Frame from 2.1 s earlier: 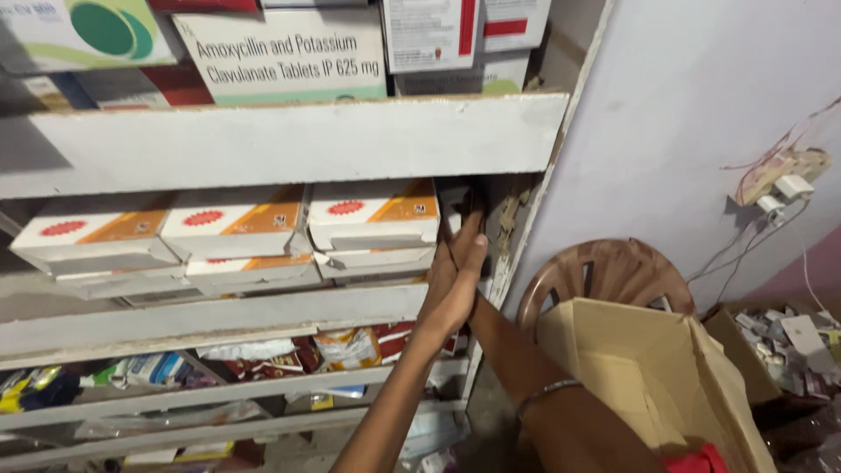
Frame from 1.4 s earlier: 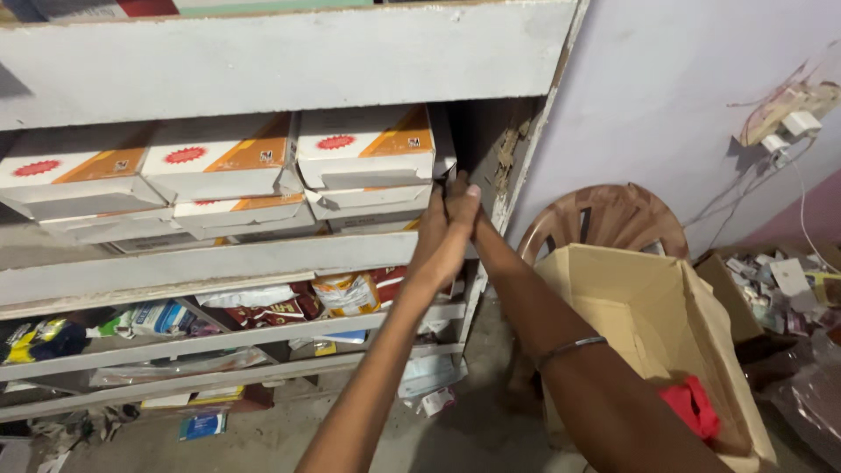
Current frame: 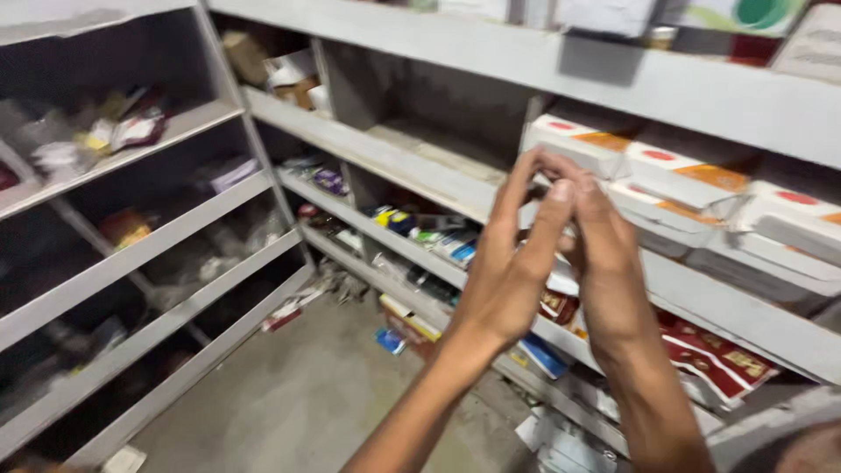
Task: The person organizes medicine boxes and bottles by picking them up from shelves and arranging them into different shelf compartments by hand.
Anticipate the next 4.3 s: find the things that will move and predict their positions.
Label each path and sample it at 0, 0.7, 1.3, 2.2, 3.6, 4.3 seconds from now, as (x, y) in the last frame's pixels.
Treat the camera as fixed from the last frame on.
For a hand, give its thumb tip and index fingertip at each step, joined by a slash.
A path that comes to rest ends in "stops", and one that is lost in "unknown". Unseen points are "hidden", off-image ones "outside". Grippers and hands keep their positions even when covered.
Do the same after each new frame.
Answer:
left hand: (563, 189)/(536, 150) outside/(20, 117) outside outside outside outside
right hand: (596, 184)/(549, 162) (18, 136)/(33, 121) (5, 59)/(6, 62) outside/(17, 4) outside outside

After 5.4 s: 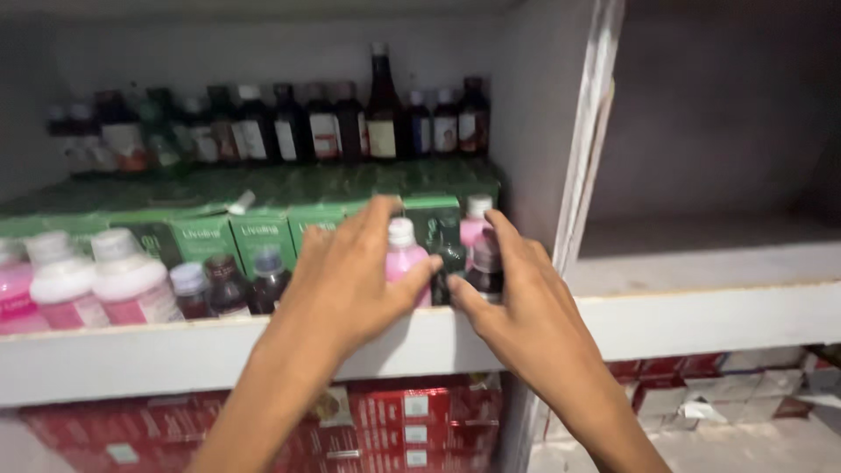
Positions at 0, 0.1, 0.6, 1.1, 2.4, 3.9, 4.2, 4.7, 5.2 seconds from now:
pink bottle with white cap: (407, 263) (408, 274) (339, 261) (397, 309) hidden hidden hidden outside outside
dark syrup bottle with pinkish cap: (486, 267) (488, 279) (443, 263) (472, 280) hidden hidden hidden outside outside
left hand: (434, 266)/(395, 206) (429, 266)/(396, 217) (361, 215)/(328, 176) (426, 316)/(391, 286) unknown
right hand: (451, 279)/(493, 204) (455, 281)/(499, 210) (443, 229)/(466, 178) (431, 307)/(456, 250) unknown

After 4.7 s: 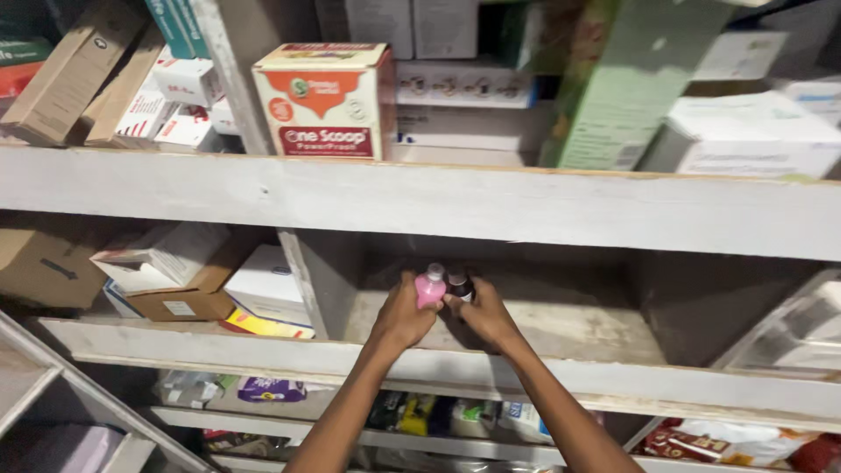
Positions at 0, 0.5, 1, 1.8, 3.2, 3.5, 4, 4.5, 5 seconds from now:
pink bottle with white cap: (430, 289) (377, 247) (372, 245) (379, 238) stops
dark syrup bottle with pinkish cap: (459, 289) (406, 258) (400, 249) (402, 238) stops
left hand: (439, 302)/(419, 282) (408, 263)/(383, 230) (400, 281)/(381, 242) (370, 293)/(382, 286) unknown
right hand: (446, 294)/(450, 288) (401, 261)/(406, 259) (394, 271)/(397, 264) (408, 285)/(410, 273) unknown

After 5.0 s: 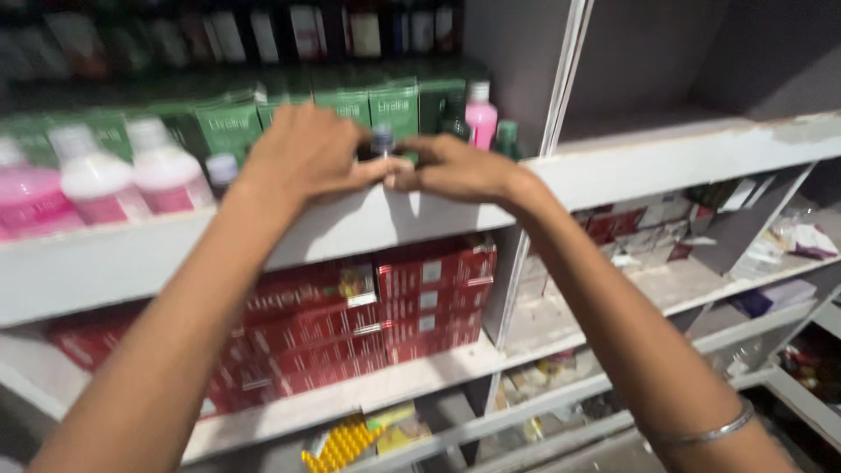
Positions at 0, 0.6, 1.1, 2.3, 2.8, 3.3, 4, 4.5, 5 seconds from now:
small dark bottle with silver cap: (359, 160) (397, 162) hidden hidden outside outside outside outside outside
dark bottle with blue cap: (382, 147) (436, 134) (512, 195) outside outside outside outside outside outside
left hand: (401, 172)/(355, 147) (458, 82)/(390, 113) (525, 146)/(458, 181) outside outside outside outside outside outside
right hand: (390, 184)/(397, 144) (421, 143)/(427, 105) (495, 214)/(512, 155) outside outside outside outside outside outside

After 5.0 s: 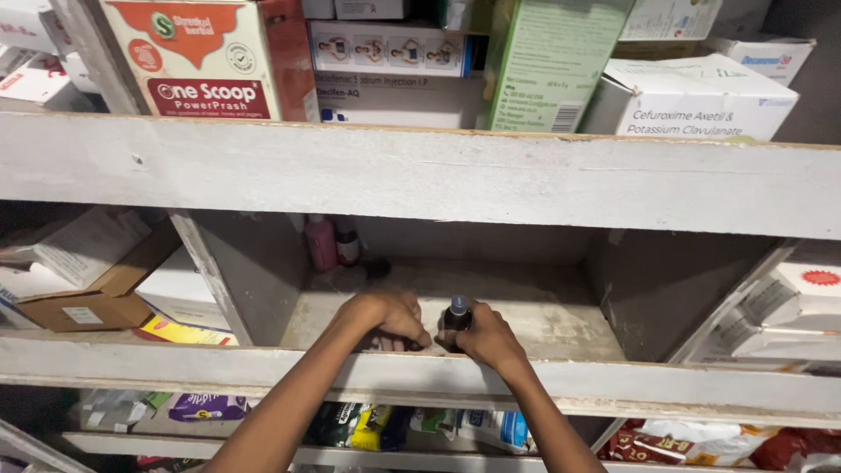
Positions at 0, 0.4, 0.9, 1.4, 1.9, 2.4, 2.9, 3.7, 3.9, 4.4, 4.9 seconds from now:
dark bottle with blue cap and white label: (376, 268) hidden hidden hidden hidden (394, 240) hidden hidden hidden (366, 230) (366, 230)
small dark bottle with silver cap: (397, 306) (381, 280) (385, 266) (382, 250) (375, 263) (375, 263) (381, 261) (390, 252) (389, 248) (384, 240) (391, 247)
dark bottle with blue cap: (456, 323) (454, 324) (447, 301) (437, 292) (437, 286) (438, 284) (441, 284) (440, 284) (442, 285) (441, 274) (415, 249)
left hand: (428, 345)/(404, 345) (401, 245)/(378, 233) (397, 275)/(377, 264) (402, 231)/(385, 225) (381, 215)/(366, 211) (387, 215)/(377, 213) (380, 226)/(370, 227) (397, 244)/(387, 243) (401, 223)/(390, 223) (390, 248)/(380, 246) (378, 258)/(368, 263)
right hand: (439, 337)/(446, 325) (437, 337)/(447, 323) (434, 312)/(448, 298) (426, 296)/(439, 280) (428, 297)/(440, 282) (427, 295)/(441, 280) (430, 294)/(443, 276) (430, 295)/(443, 280) (430, 297)/(444, 277) (432, 281)/(445, 271) (408, 246)/(417, 241)

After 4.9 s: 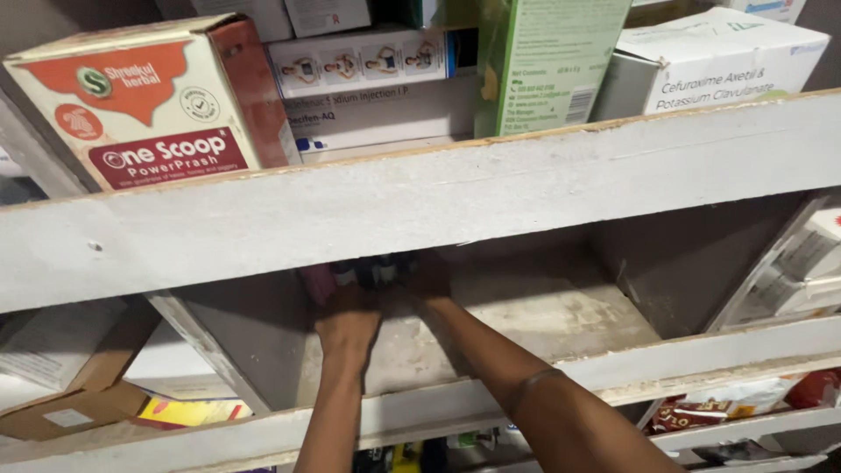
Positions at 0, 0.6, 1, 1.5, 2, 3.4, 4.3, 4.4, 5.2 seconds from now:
left hand: (374, 290)/(363, 297) (342, 270)/(351, 274) (332, 389)/(345, 356) outside unknown
right hand: (400, 268)/(408, 260) (453, 279)/(449, 251) (477, 319)/(463, 301) unknown

